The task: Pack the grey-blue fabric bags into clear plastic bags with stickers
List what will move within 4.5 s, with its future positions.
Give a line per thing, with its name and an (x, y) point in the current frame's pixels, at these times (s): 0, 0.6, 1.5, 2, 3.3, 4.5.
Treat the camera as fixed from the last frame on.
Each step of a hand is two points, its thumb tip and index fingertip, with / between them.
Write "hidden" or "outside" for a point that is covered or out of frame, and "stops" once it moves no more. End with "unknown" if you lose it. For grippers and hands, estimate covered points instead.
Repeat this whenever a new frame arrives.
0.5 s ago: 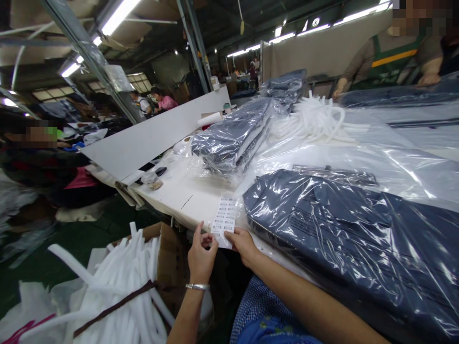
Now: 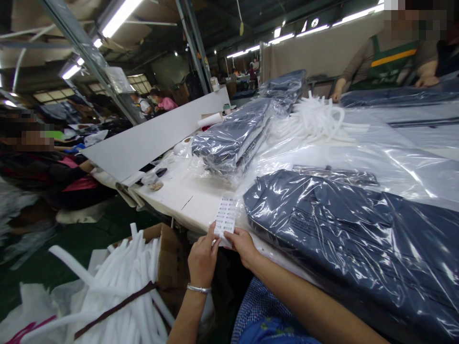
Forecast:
small white barcode sticker: (217, 235) (209, 230) (275, 229) (356, 237) (352, 217) (356, 217)
left hand: (218, 240)/(213, 223) (209, 230)/(196, 219) (269, 239)/(272, 223) (343, 236)/(334, 207) (346, 212)/(347, 190) (332, 212)/(343, 210)
right hand: (224, 233)/(222, 229) (223, 231)/(222, 229) (281, 237)/(274, 233) (370, 243)/(360, 244) (360, 218)/(359, 221) (380, 240)/(376, 242)

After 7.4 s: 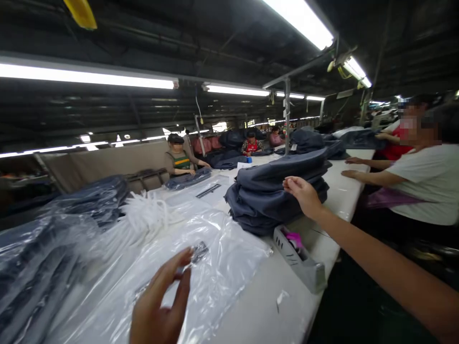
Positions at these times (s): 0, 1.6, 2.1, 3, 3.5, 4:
grey-blue fabric bag with hang tags: (283, 170) hidden outside outside outside outside

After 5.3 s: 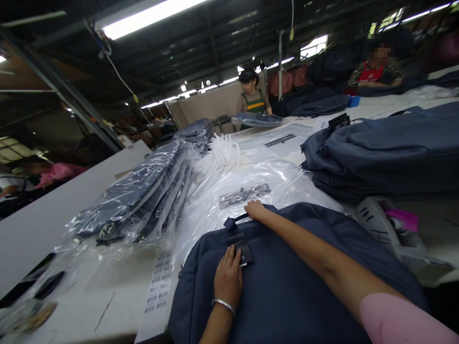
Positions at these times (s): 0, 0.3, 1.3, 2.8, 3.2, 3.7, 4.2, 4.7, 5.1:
grey-blue fabric bag with hang tags: (287, 277) (286, 274) (262, 280) (222, 253) (249, 268) (255, 271) (256, 264) stops
left hand: (235, 268)/(241, 251) (238, 267)/(242, 251) (262, 284)/(261, 260) unknown
right hand: (246, 215)/(248, 212) (248, 217)/(246, 216) outside (229, 311)/(196, 287) (251, 333)/(227, 300) (242, 233)/(237, 226) (247, 222)/(241, 212) (229, 248)/(229, 252) (222, 229)/(222, 240)

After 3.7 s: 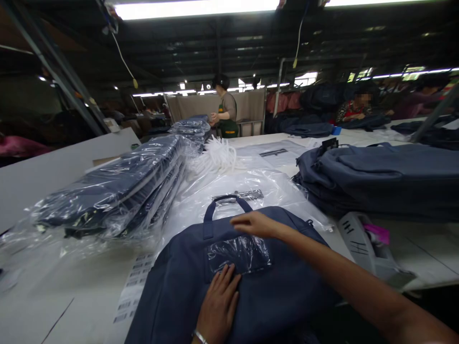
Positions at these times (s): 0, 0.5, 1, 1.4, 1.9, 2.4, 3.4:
left hand: (234, 293)/(242, 275) (232, 292)/(237, 269) (235, 263)/(241, 251) (219, 218)/(218, 215) (231, 211)/(228, 213) (220, 186)/(220, 190) (221, 184)/(223, 183)
right hand: (239, 234)/(234, 227) (245, 223)/(238, 213) (227, 248)/(225, 252) (216, 229)/(213, 241) (211, 240)/(209, 248) (228, 205)/(228, 195) (241, 187)/(239, 175)

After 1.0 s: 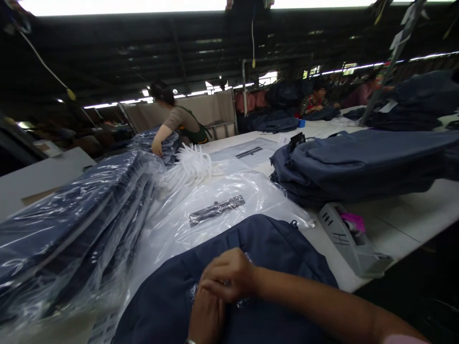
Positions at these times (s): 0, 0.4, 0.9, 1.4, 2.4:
clear plastic bag with black print: (217, 210) (217, 210) (219, 207) (221, 204) (217, 200)
left hand: (224, 292)/(229, 275) (198, 243)/(197, 237) (214, 227)/(211, 229) (197, 201)/(198, 205) (197, 200)/(199, 198)
right hand: (205, 289)/(206, 292) (195, 258)/(195, 272) (192, 273)/(191, 283) (207, 224)/(205, 212) (219, 199)/(215, 186)

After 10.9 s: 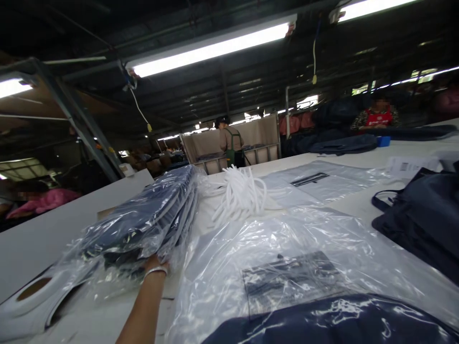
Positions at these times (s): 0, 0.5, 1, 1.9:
grey-blue fabric bag with hang tags: (330, 325) (330, 325) outside outside
clear plastic bag with black print: (294, 277) (294, 277) (276, 274) (260, 278)

